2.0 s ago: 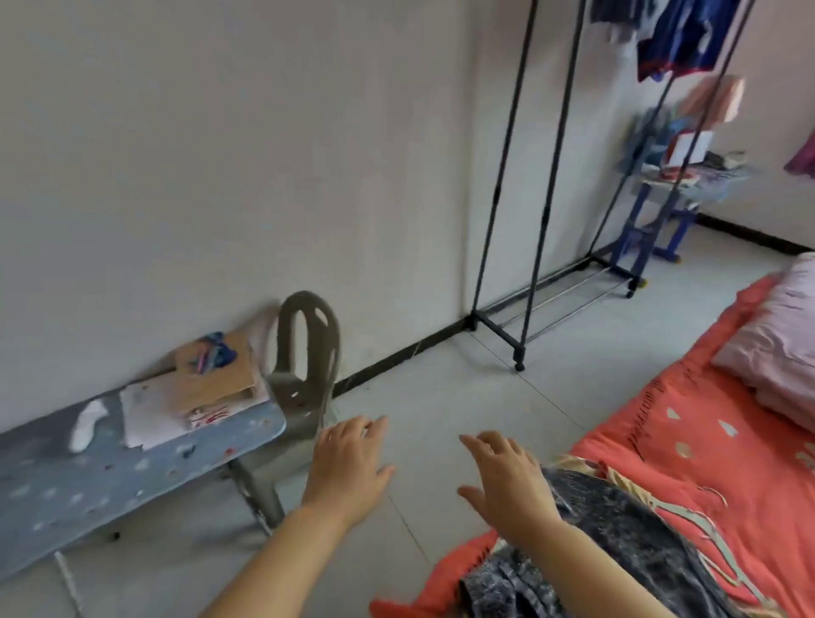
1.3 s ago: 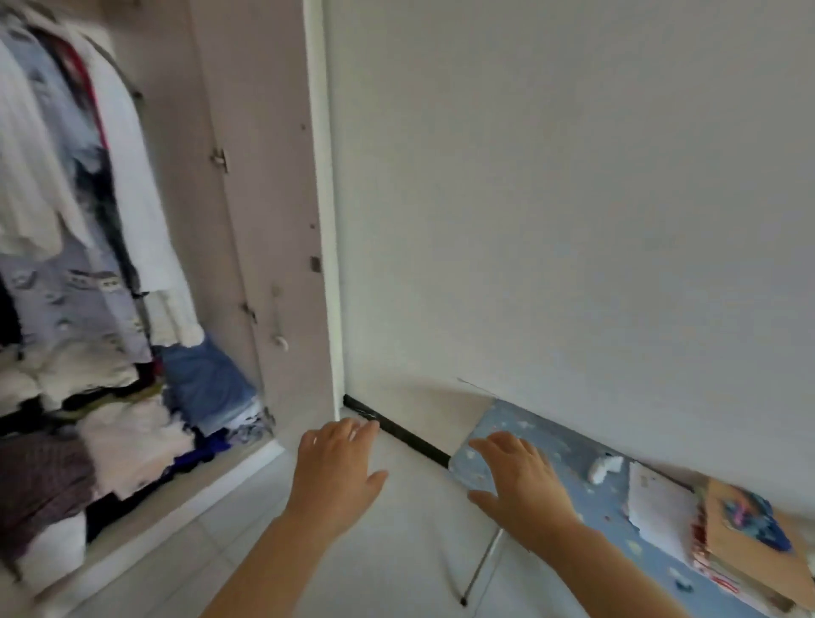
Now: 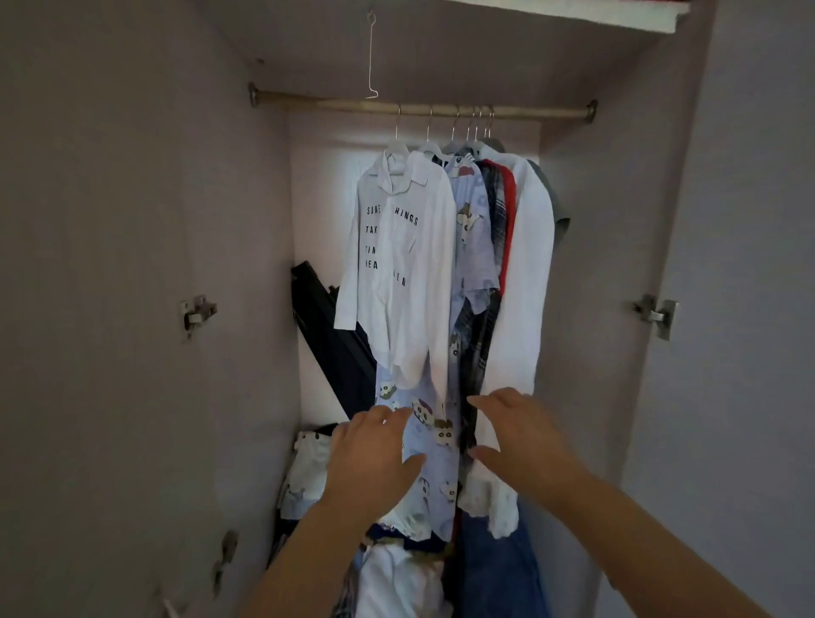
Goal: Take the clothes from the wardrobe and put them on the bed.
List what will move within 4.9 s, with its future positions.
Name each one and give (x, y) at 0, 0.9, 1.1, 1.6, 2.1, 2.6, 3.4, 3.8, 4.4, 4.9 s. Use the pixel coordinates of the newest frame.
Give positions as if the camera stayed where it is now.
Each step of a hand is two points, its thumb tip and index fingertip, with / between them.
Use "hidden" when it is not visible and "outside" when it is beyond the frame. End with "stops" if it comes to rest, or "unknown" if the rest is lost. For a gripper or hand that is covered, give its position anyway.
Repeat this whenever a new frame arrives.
white lettered shirt on hanger: (400, 268) (400, 268) (400, 268) (406, 245) (398, 251) (392, 329) outside hidden hidden hidden
left hand: (428, 438)/(414, 389) (386, 229)/(373, 203) (382, 207)/(369, 183) (378, 198)/(368, 175) (378, 192)/(361, 162) (379, 265)/(347, 226) (487, 517)/(479, 430) unknown
right hand: (464, 439)/(462, 386) (395, 216)/(390, 189) (391, 177)/(386, 153) (403, 169)/(406, 137) (402, 189)/(408, 160) (392, 257)/(393, 225) (532, 537)/(565, 474) unknown

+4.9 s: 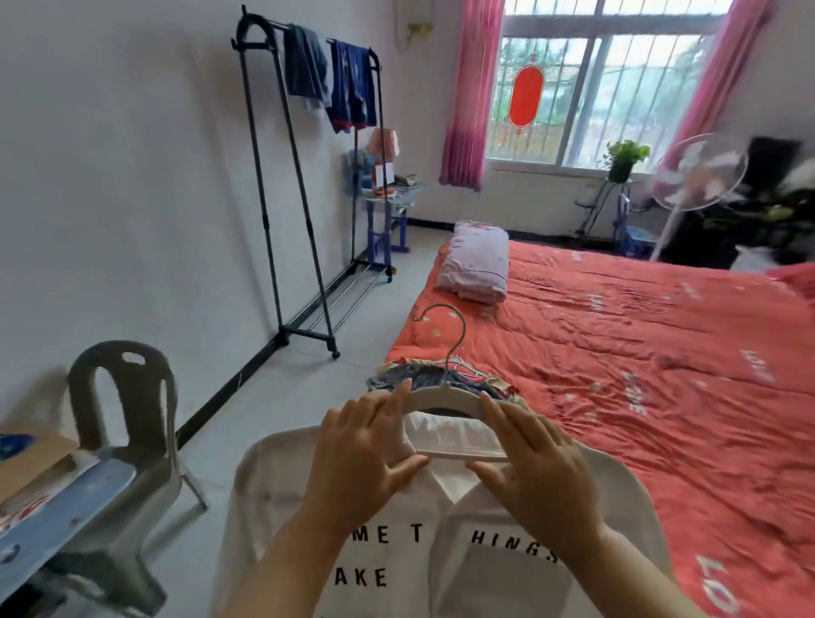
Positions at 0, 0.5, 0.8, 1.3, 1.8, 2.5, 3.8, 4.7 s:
white lettered shirt on hanger: (439, 535) (450, 468) (449, 448) (444, 469) (447, 487) (430, 424) stops
left hand: (430, 457)/(402, 376) (443, 376)/(435, 319) (449, 345)/(441, 310) (442, 360)/(436, 335) (425, 363)/(421, 348) (229, 425)/(208, 402) unknown
right hand: (469, 456)/(486, 391) (469, 362)/(484, 326) (468, 339)/(478, 314) (460, 372)/(468, 343) (459, 394)/(457, 374) (272, 382)/(257, 364) unknown

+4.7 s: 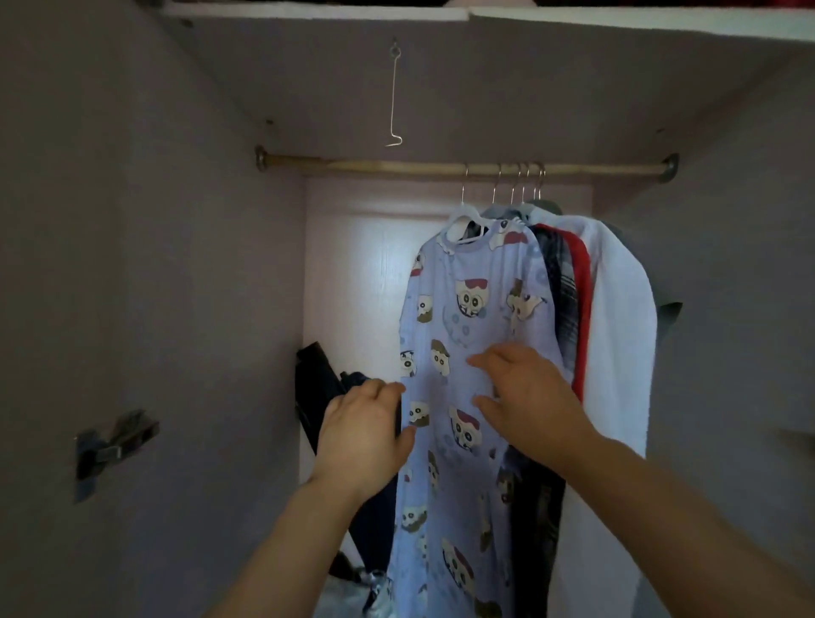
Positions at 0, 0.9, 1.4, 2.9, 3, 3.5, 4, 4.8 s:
lavender cartoon nightdress on hanger: (465, 408) (488, 334) (492, 323) outside outside hidden hidden hidden
left hand: (418, 410)/(408, 365) (444, 274)/(440, 247) (442, 259)/(435, 234) outside/(514, 580) outside unknown
right hand: (486, 421)/(477, 376) (478, 237)/(476, 208) (470, 225)/(478, 188) outside outside unknown

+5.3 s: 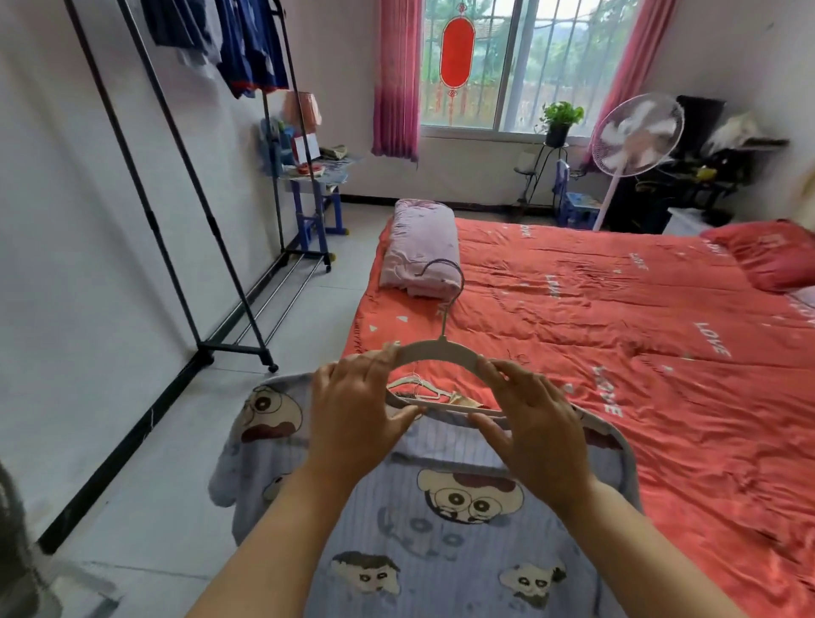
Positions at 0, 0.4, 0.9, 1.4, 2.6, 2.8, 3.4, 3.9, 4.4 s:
lavender cartoon nightdress on hanger: (439, 510) (431, 408) (419, 442) (409, 455) stops
left hand: (420, 417)/(390, 346) (420, 375)/(401, 335) (398, 391)/(385, 367) (360, 403)/(352, 387) unknown
right hand: (468, 416)/(485, 354) (447, 368)/(451, 332) (438, 411)/(437, 385) (400, 413)/(394, 389) unknown

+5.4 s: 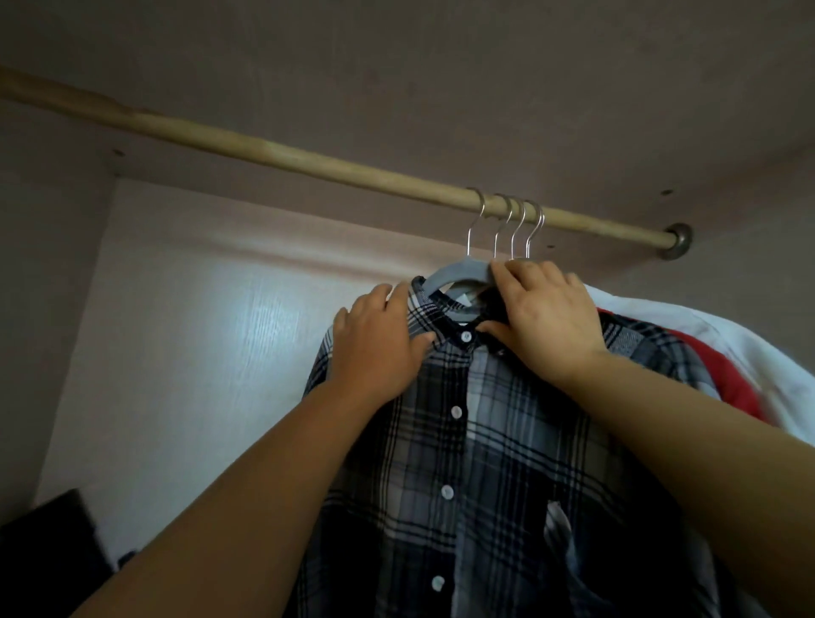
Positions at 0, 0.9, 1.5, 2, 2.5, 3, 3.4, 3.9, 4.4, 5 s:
black plaid shirt on hanger: (484, 459) outside hidden hidden hidden hidden hidden hidden hidden hidden
left hand: (432, 323)/(406, 271) (498, 519)/(455, 396) unknown
right hand: (480, 324)/(496, 261) (557, 508)/(573, 407) unknown

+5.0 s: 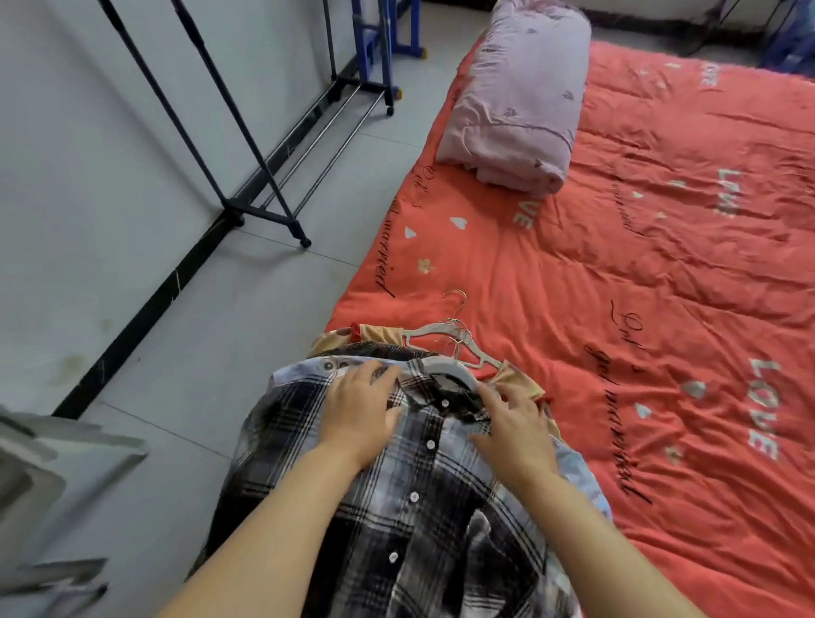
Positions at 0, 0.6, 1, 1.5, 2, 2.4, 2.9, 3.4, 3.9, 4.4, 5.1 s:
black plaid shirt on hanger: (407, 503) (349, 526) (349, 526) hidden hidden hidden hidden hidden hidden hidden hidden
left hand: (404, 393)/(400, 349) (310, 460)/(303, 410) outside unknown
right hand: (468, 426)/(478, 372) (390, 468)/(394, 411) outside unknown

